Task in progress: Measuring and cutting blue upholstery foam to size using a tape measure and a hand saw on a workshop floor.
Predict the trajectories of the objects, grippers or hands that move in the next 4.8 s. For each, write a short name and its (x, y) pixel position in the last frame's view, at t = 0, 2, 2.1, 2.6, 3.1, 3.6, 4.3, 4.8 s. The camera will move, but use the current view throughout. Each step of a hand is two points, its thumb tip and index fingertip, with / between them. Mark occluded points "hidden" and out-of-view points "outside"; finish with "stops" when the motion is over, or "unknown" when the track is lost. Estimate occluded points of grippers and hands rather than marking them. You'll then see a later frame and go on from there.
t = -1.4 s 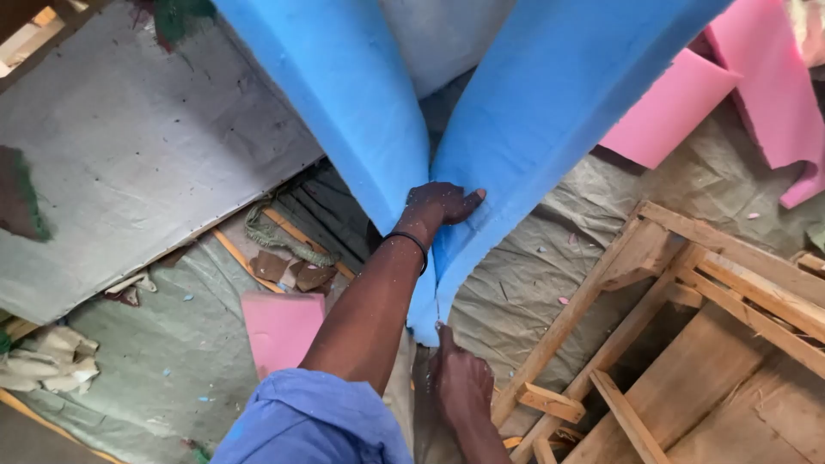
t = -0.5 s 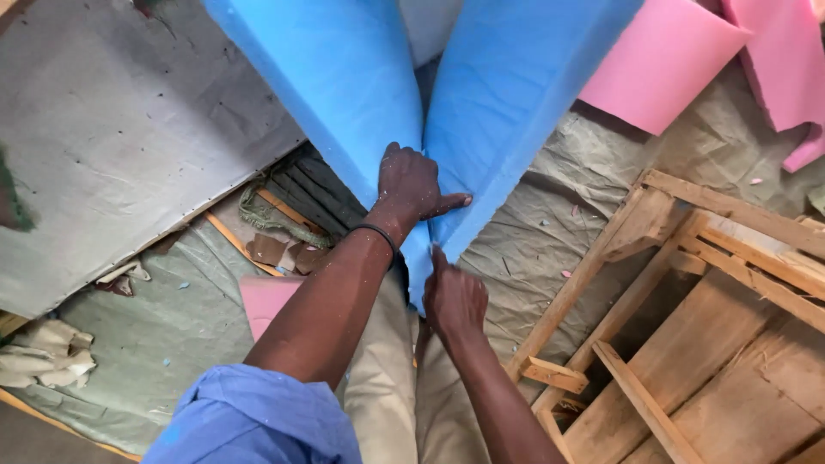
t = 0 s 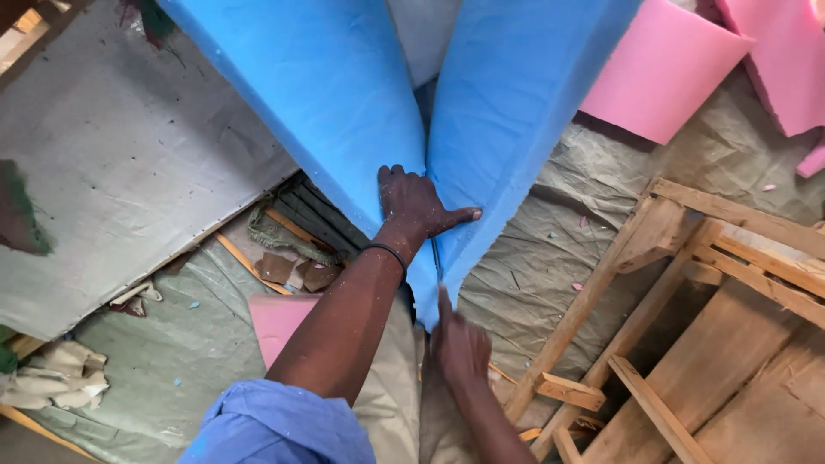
split blue foam sheet: (432, 129) (415, 143) (418, 150) (443, 218) (451, 199) (441, 218) (442, 223) (430, 231)
hacksaw blade: (438, 268) hidden (453, 340) (463, 353) (458, 297) (445, 291) (443, 277) (426, 298)
left hand: (485, 213)/(424, 219) (457, 219)/(426, 212) (460, 231)/(426, 222) (449, 269)/(446, 267) (467, 243)/(421, 226) (466, 256)/(414, 231) (472, 266)/(410, 242) (454, 267)/(396, 249)

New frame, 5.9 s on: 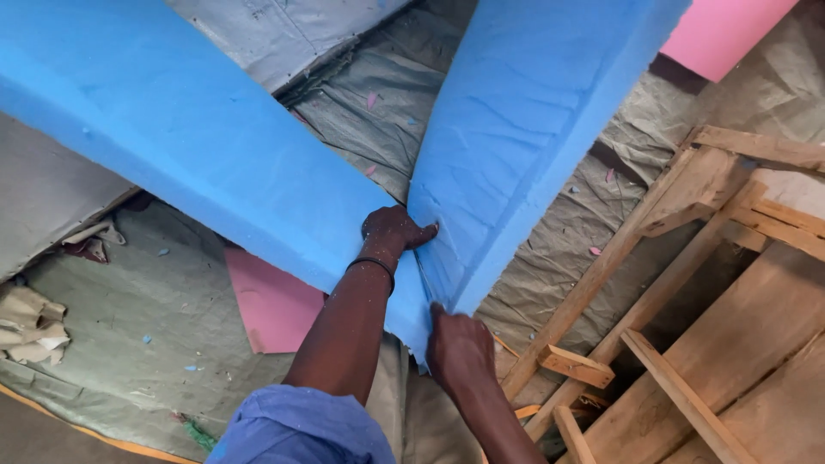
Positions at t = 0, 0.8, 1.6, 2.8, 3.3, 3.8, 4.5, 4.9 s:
split blue foam sheet: (423, 200) (427, 205) (425, 207) (420, 216) (419, 224) (423, 220) stops
hacksaw blade: (424, 284) (423, 285) (420, 286) (432, 338) (429, 342) (424, 332) (416, 316) (417, 290)
left hand: (443, 225)/(403, 225) (448, 225)/(400, 232) (454, 227)/(402, 240) (452, 285)/(418, 248) (457, 282)/(415, 299) (463, 280)/(422, 251) (430, 241)/(411, 262) (412, 263)/(429, 244)
right hand: (443, 332)/(437, 303) (430, 328)/(427, 312) (433, 335)/(430, 322) (447, 386)/(438, 352) (445, 410)/(435, 367) unknown

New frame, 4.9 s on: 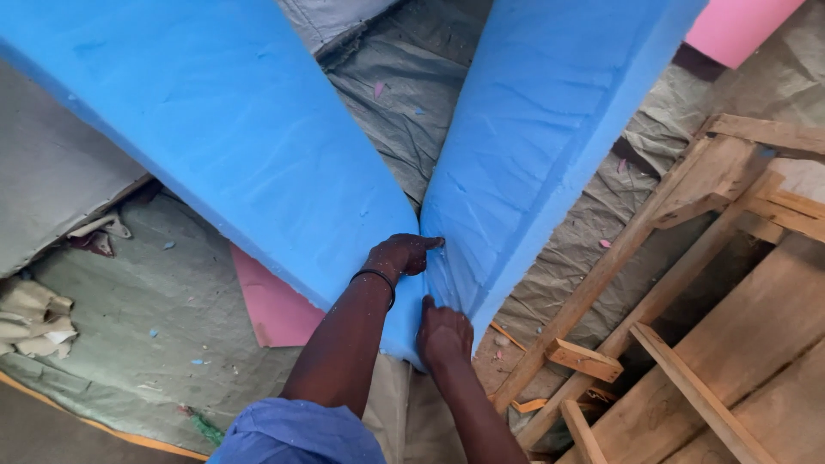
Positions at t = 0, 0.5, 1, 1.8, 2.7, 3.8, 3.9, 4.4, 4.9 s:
split blue foam sheet: (432, 213) (434, 211) (438, 212) (441, 211) (446, 204) (373, 258) (249, 328) hidden hidden
hacksaw blade: (427, 286) (431, 297) (440, 321) (452, 338) (433, 254) (483, 299) (502, 422) hidden hidden
left hand: (422, 258)/(438, 239) (413, 262)/(446, 239) (416, 268)/(450, 240) (421, 302)/(456, 240) (404, 258)/(386, 222) (401, 329)/(417, 319) (417, 452)/(431, 373) unknown
right hand: (431, 320)/(433, 297) (435, 346)/(438, 316) (450, 381)/(444, 346) (465, 410)/(456, 370) (492, 297)/(493, 296) (614, 396)/(571, 378) outside unknown

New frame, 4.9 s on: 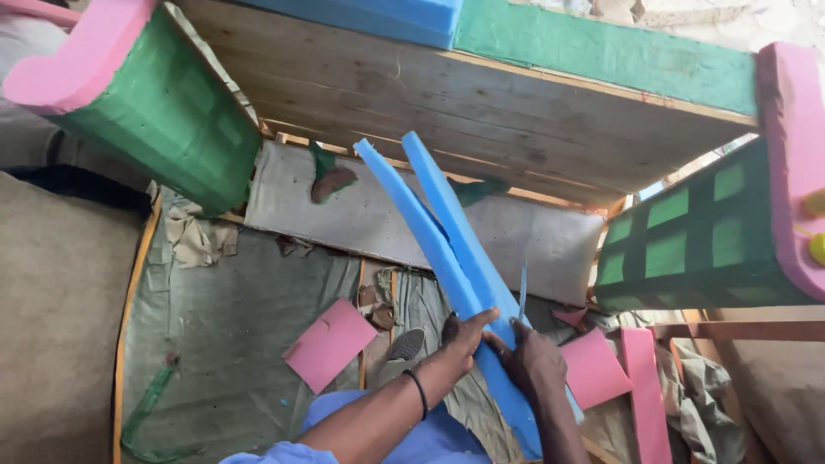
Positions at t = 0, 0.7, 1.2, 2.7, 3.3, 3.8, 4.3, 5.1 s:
split blue foam sheet: (467, 284) (499, 284) (519, 331) (416, 267) (414, 206) (435, 214) stops
hacksaw blade: (523, 296) hidden hidden (470, 294) (514, 179) (508, 185) (493, 194) (408, 119)
left hand: (512, 309)/(491, 319) (455, 322)/(431, 333) (404, 331)/(376, 340) (441, 276)/(410, 295) (431, 204)/(426, 213) (498, 172)/(504, 180) (495, 182)/(491, 189) (401, 90)/(404, 100)
right hand: (512, 341)/(503, 317) (607, 325)/(611, 310) (643, 324)/(645, 310) (469, 344)/(476, 320) (545, 200)/(537, 197) (540, 217)/(532, 217) (519, 223)/(520, 238) (421, 135)/(422, 155)

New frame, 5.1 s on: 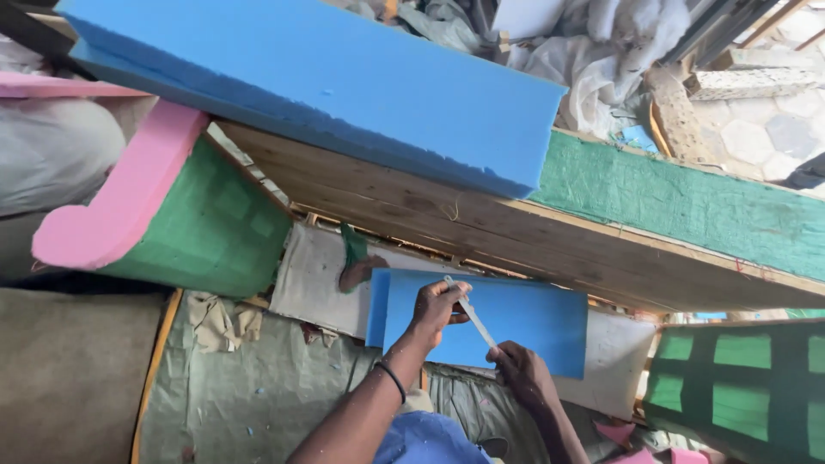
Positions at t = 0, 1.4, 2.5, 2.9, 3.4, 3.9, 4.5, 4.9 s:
hacksaw blade: (476, 321) (461, 296) (525, 312) (551, 288) (504, 174) (493, 147) (588, 319) outside
left hand: (469, 286)/(470, 291) (439, 238)/(438, 247) (431, 165)/(421, 163) (455, 150)/(432, 103) (459, 148)/(430, 99) (457, 151)/(433, 100) (457, 142)/(430, 94) (477, 223)/(448, 190)
right hand: (492, 349)/(491, 365) (484, 356)/(486, 365) (529, 364)/(534, 358) (555, 355)/(560, 343) (527, 220)/(514, 194) (517, 193)/(510, 165) (582, 356)/(584, 348) (666, 455)/(666, 454)

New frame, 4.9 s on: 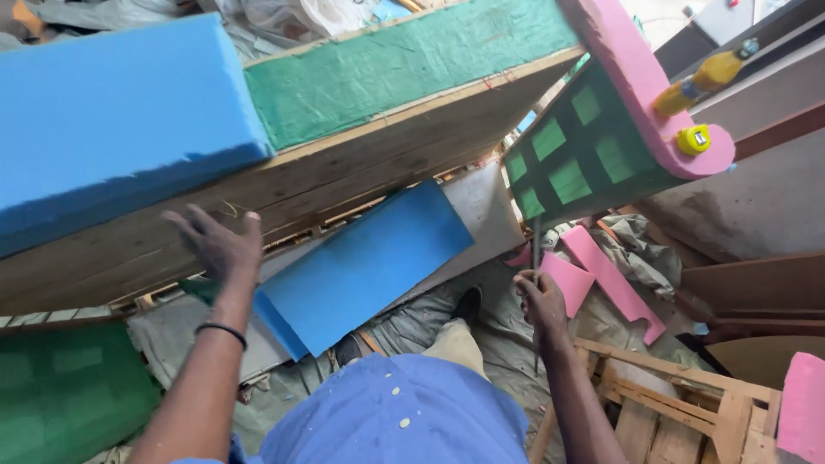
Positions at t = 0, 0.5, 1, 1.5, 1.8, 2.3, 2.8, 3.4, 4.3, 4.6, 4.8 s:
hacksaw blade: (536, 277) (696, 208) (714, 131) (554, 233) (477, 256) (373, 291) (400, 276) (394, 222) (259, 300) (252, 299) (280, 268)
yellow tape measure: (693, 139) (693, 139) (693, 142) (545, 243) (438, 282) (339, 344) (385, 325) (366, 349) (178, 458) (182, 463) outside
left hand: (251, 214)/(193, 205) (518, 252)/(501, 242) (559, 237)/(535, 234) (529, 233)/(525, 230) (428, 254)/(438, 261) (334, 295)/(381, 324) (360, 285)/(407, 300) (361, 313)/(374, 310) (193, 397)/(229, 407) (209, 411)/(234, 406) (227, 415)/(236, 412)
right hand: (516, 281)/(518, 278) (653, 198)/(677, 202) (661, 148)/(698, 144) (525, 261)/(543, 235) (462, 273)/(458, 255) (353, 301)/(367, 312) (381, 283)/(409, 295) (378, 244)/(381, 239) (227, 312)/(244, 314) (225, 312)/(242, 315) (254, 272)/(266, 275)

